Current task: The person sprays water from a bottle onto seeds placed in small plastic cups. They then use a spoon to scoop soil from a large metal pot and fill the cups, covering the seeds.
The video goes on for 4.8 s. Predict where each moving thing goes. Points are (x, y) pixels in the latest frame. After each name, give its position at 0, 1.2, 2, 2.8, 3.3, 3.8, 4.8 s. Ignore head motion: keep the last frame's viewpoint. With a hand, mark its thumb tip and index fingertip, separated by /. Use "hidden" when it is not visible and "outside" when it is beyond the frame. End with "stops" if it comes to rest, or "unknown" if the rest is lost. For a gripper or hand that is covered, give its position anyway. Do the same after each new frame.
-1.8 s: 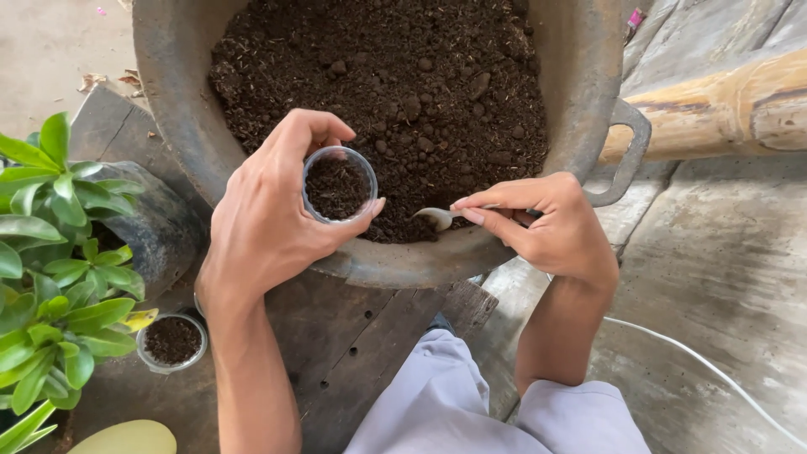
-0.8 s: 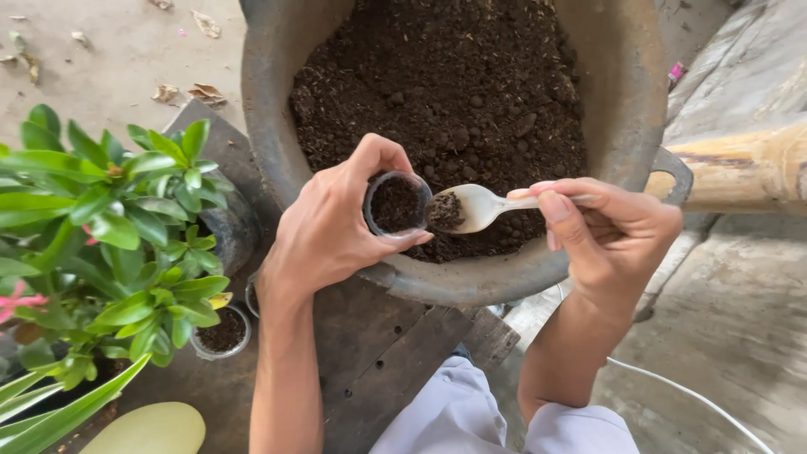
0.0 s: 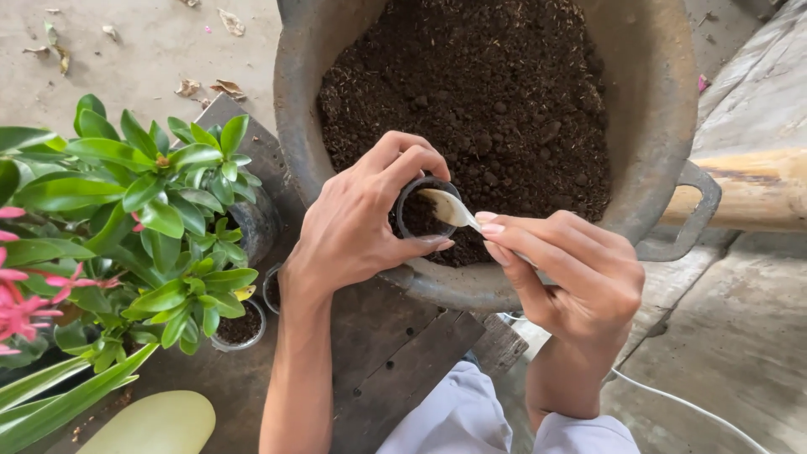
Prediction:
white plastic spoon: (469, 219) (559, 227) (522, 231) (520, 243) (537, 226) (476, 218) (469, 217)
left hand: (450, 241)/(442, 182) (448, 243)/(452, 181) (452, 225)/(451, 167) (431, 230)/(446, 162) (430, 225)/(436, 174) (444, 234)/(433, 187) (444, 230)/(428, 189)
right hand: (495, 234)/(489, 233) (581, 220)/(573, 226) (531, 233)/(527, 223) (547, 238)/(541, 237) (582, 211)/(570, 214) (505, 212)/(500, 212) (494, 207)/(491, 214)

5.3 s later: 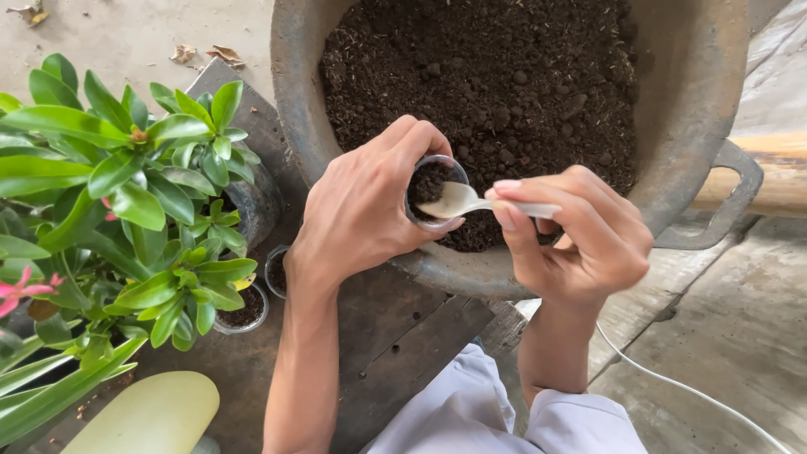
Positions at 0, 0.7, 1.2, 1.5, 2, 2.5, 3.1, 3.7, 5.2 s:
small clear plastic cup with soil: (435, 192) (434, 192) (437, 186) (439, 182) (432, 179) (431, 177) (430, 175) (431, 169) (417, 145)
white plastic spoon: (480, 203) (494, 208) (559, 201) (542, 214) (534, 216) (559, 208) (530, 231) (564, 213) (510, 237)
left hand: (456, 211)/(439, 168) (455, 212)/(443, 167) (464, 210)/(450, 163) (463, 199)/(457, 155) (448, 196)/(446, 153) (450, 201)/(443, 130) (464, 197)/(436, 151) (467, 183)/(440, 139) (435, 173)/(432, 86)
right hand: (506, 193)/(507, 192) (537, 213)/(529, 205) (578, 190)/(572, 195) (547, 213)/(542, 214) (547, 226)/(544, 217) (576, 212)/(571, 210) (558, 231)/(550, 228) (589, 228)/(591, 221) (538, 237)/(528, 233)

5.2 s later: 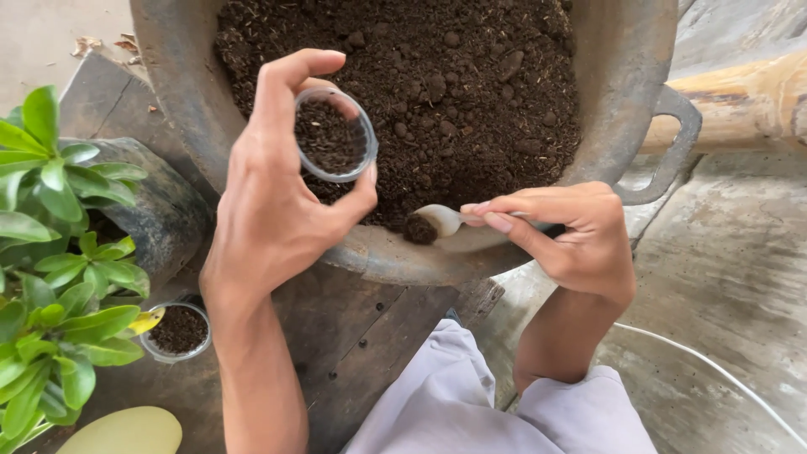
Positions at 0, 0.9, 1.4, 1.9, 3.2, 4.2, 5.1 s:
small clear plastic cup with soil: (334, 134) (360, 181) (360, 176) (357, 168) (368, 166) (368, 148) (361, 144)
white plastic spoon: (459, 219) (449, 165) (421, 173) (441, 195) (451, 178) (480, 196) (481, 214)
left hand: (363, 163)/(337, 62) (394, 207)/(352, 146) (392, 196)/(353, 138) (385, 196)/(367, 123) (373, 207)/(389, 122) (381, 181)/(363, 100) (365, 184)/(361, 107)
right hand: (487, 216)/(477, 213) (501, 145)/(484, 142) (460, 187)/(449, 183) (492, 238)/(479, 216) (492, 193)/(478, 183) (480, 195)/(482, 195) (502, 221)/(494, 218)

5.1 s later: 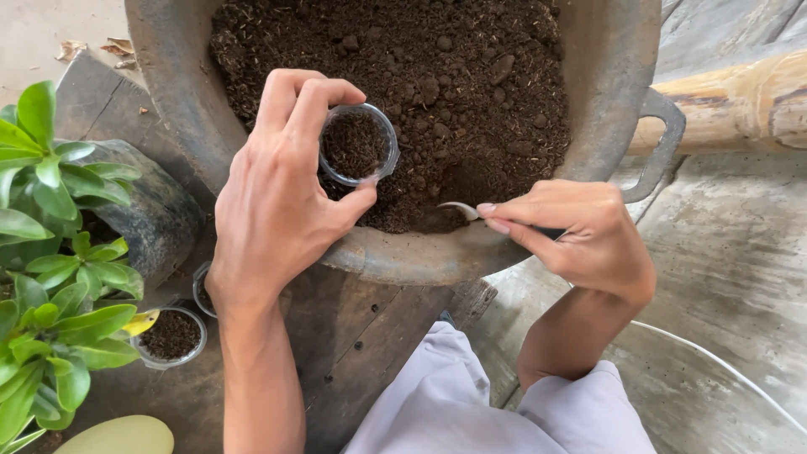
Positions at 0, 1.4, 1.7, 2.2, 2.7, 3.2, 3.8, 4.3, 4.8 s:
small clear plastic cup with soil: (357, 144) (369, 159) (370, 170) (372, 179) (371, 186) (372, 185) (367, 170) (365, 167) (373, 173)
white plastic spoon: (475, 213) (498, 172) (461, 156) (424, 181) (425, 191) (440, 190) (496, 175) (487, 173) (505, 170)
left hand: (361, 184)/(356, 108) (378, 189)/(379, 116) (365, 212)/(381, 123) (353, 218)/(400, 141) (353, 228)/(396, 149) (357, 228)/(396, 148) (374, 208)/(379, 134) (406, 203)/(371, 121) (409, 208)/(389, 131)
right hand: (496, 220)/(487, 217) (540, 145)/(536, 142) (505, 142)/(495, 132) (460, 188)/(457, 183) (465, 199)/(460, 187) (483, 193)/(477, 174) (517, 147)/(500, 144) (491, 176)/(490, 172) (522, 168)/(516, 162)

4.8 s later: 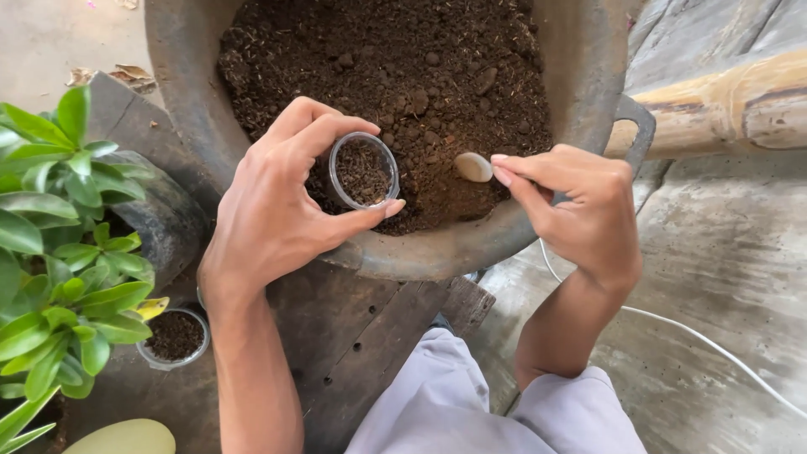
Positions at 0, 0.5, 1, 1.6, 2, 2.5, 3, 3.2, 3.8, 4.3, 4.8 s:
small clear plastic cup with soil: (363, 172) (358, 160) (348, 152) (356, 162) (359, 163) (360, 162) (364, 169) (366, 171) (366, 181) (356, 159) (361, 158)
white plastic spoon: (487, 169) (473, 209) (464, 202) (466, 214) (477, 197) (501, 166) (480, 158) (487, 172) (474, 178) (497, 162) (473, 205)
left hand: (397, 203)/(377, 134) (384, 184)/(371, 115) (354, 194)/(344, 88) (368, 194)/(367, 128) (367, 192)/(375, 123) (364, 195)/(377, 117) (363, 203)/(379, 125) (373, 205)/(373, 119) (351, 215)/(377, 145) (357, 193)/(359, 119) (354, 195)/(362, 119)
right hand: (502, 167)/(496, 162) (485, 214)/(481, 204) (486, 190)/(480, 189) (479, 212)/(470, 208) (499, 185)/(494, 183) (516, 163)/(510, 159) (494, 154)/(494, 144) (512, 158)/(508, 153) (515, 160)/(509, 154) (512, 151)/(512, 149) (488, 207)/(478, 200)

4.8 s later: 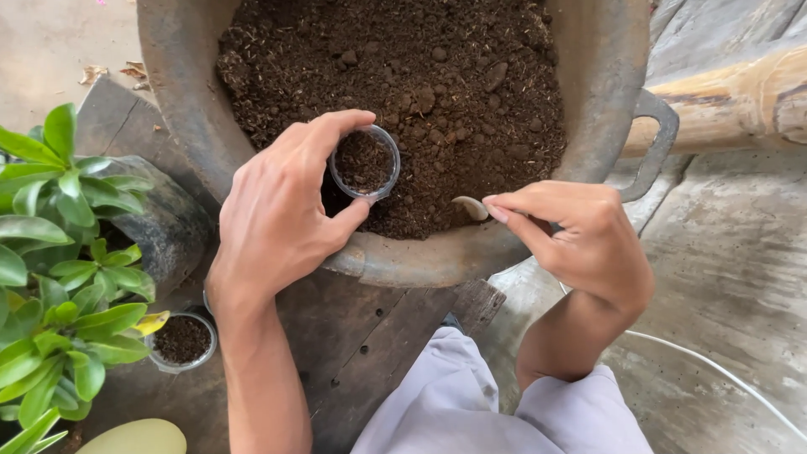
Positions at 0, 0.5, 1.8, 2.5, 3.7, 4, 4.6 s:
small clear plastic cup with soil: (364, 163) (365, 167) (381, 194) (380, 190) (375, 183) (376, 176) (374, 172)
white plastic spoon: (482, 209) (485, 216) (448, 168) (433, 194) (497, 170) (512, 186) (501, 177)
left hand: (358, 200)/(366, 122) (359, 202)/(367, 132) (377, 228)/(390, 155) (372, 222)/(390, 150) (350, 217)/(387, 149) (370, 209)/(382, 140) (367, 205)/(376, 137)
right hand: (497, 211)/(488, 204) (507, 198)/(503, 196) (483, 159)/(478, 161) (471, 193)/(463, 187) (528, 157)/(516, 157) (531, 183)/(525, 184) (515, 175)/(508, 177)

